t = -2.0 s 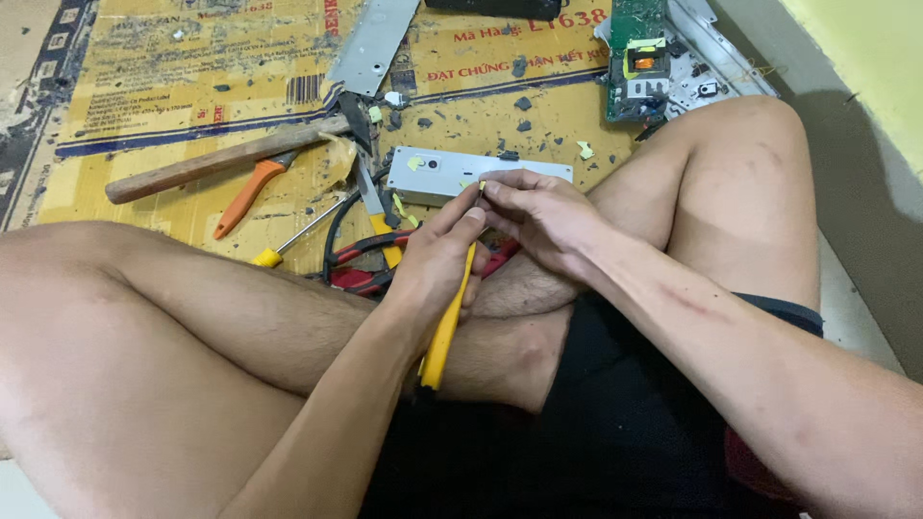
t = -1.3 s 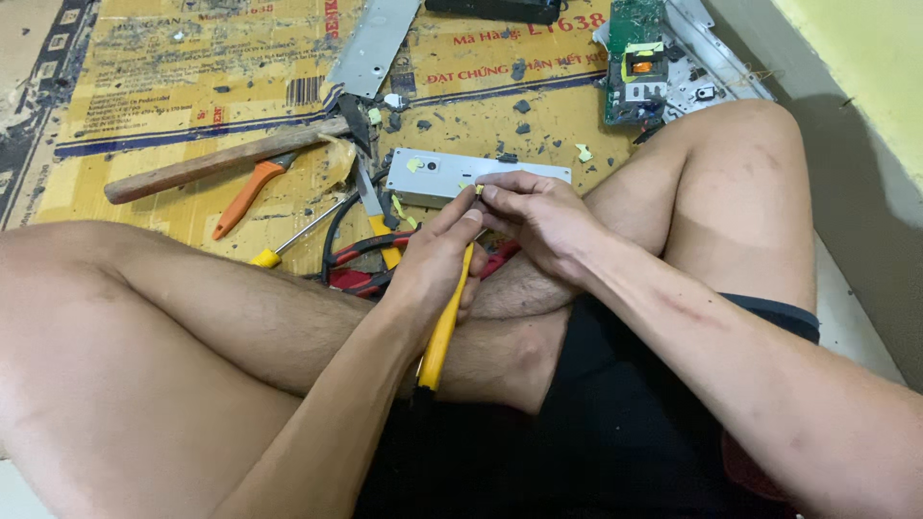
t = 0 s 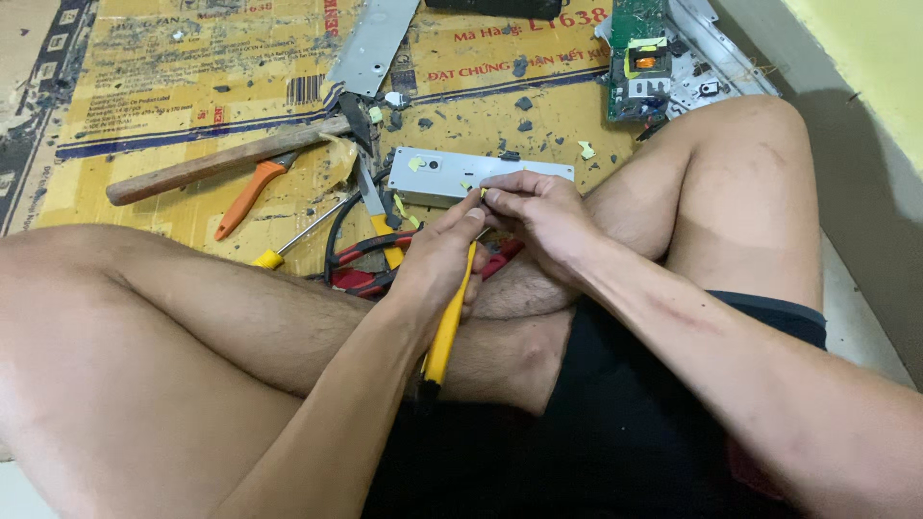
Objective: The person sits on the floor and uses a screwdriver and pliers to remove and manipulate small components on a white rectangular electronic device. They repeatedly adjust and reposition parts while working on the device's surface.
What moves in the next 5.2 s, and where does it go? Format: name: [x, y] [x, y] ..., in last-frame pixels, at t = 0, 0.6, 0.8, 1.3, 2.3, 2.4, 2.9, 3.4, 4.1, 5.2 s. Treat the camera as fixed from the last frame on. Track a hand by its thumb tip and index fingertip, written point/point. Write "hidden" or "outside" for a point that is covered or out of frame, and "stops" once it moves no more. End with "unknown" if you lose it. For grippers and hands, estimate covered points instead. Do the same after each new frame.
left hand: [478, 213]/[480, 193] [473, 212]/[476, 195] [477, 214]/[475, 194] [477, 213]/[482, 195] [472, 210]/[469, 194] [478, 214]/[474, 196] [470, 209]/[476, 192] [465, 206]/[471, 190] [444, 202]/[453, 185] [455, 210]/[456, 187]

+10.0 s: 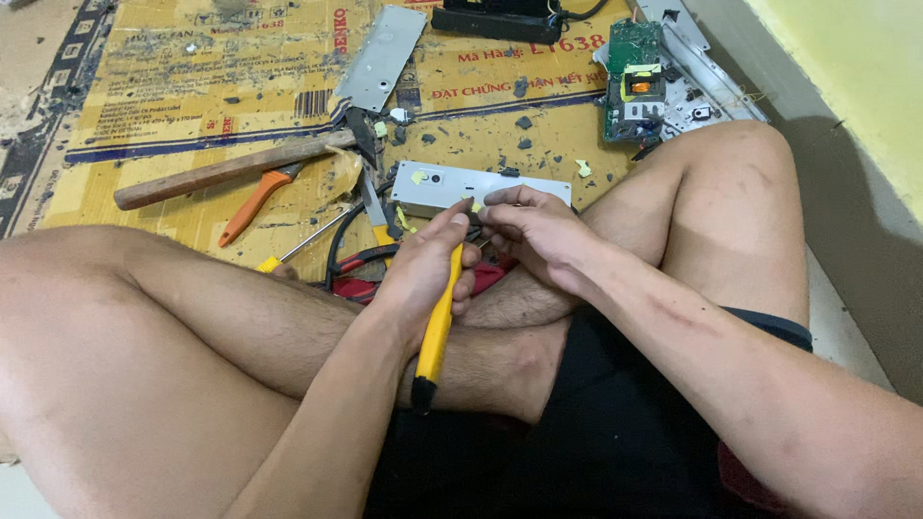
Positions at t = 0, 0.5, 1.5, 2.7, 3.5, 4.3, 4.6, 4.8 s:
yellow utility knife with black end: [441, 308] [440, 308] [403, 218] stops
small yellow-taped coil component: [479, 211] [479, 210] [469, 226] [468, 221] [470, 227] [460, 221] stops
left hand: [463, 220]/[469, 204] [458, 218]/[466, 204] [471, 238]/[474, 214] [466, 226]/[467, 216] [473, 241]/[469, 227] [456, 220]/[461, 226] [452, 217]/[455, 216] [459, 226]/[458, 217]
right hand: [476, 215]/[484, 202] [484, 217]/[486, 201] [470, 223]/[475, 209] [467, 219]/[463, 230] [476, 216]/[473, 224] [504, 192]/[496, 199] [520, 181]/[511, 187] [525, 178]/[521, 188]

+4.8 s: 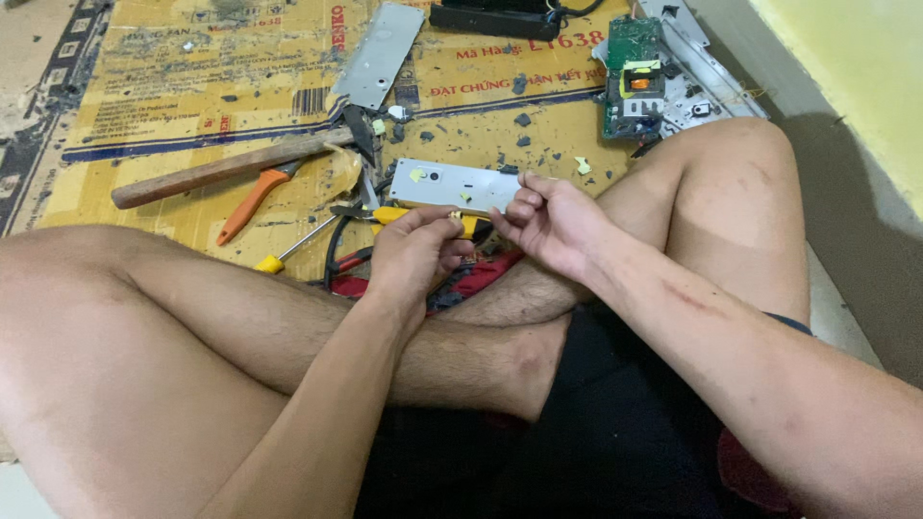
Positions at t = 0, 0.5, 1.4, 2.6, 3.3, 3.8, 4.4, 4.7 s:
small yellow-taped coil component: [456, 216] [460, 222] [462, 220] [464, 222] [468, 223] [469, 226] [475, 229] [477, 222]
right hand: [524, 175]/[520, 185] [481, 189]/[486, 196] [467, 209]/[466, 245] [480, 204]/[482, 201] [467, 210]/[474, 234] [471, 213]/[476, 232] [473, 217]/[473, 227] [482, 203]/[479, 212]

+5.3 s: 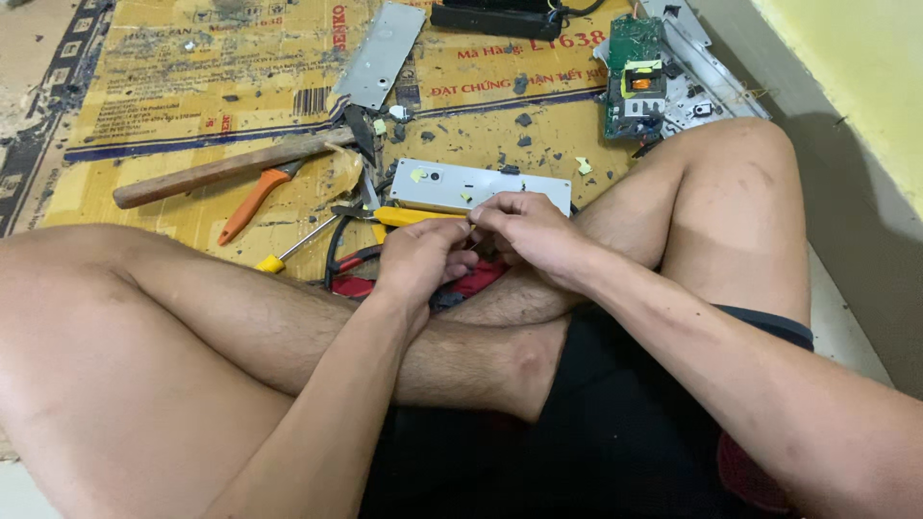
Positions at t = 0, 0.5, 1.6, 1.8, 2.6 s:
left hand: [469, 227]/[467, 225] [459, 223]/[468, 223] [464, 204]/[468, 223] [476, 212]/[472, 221] [466, 222]/[461, 211]

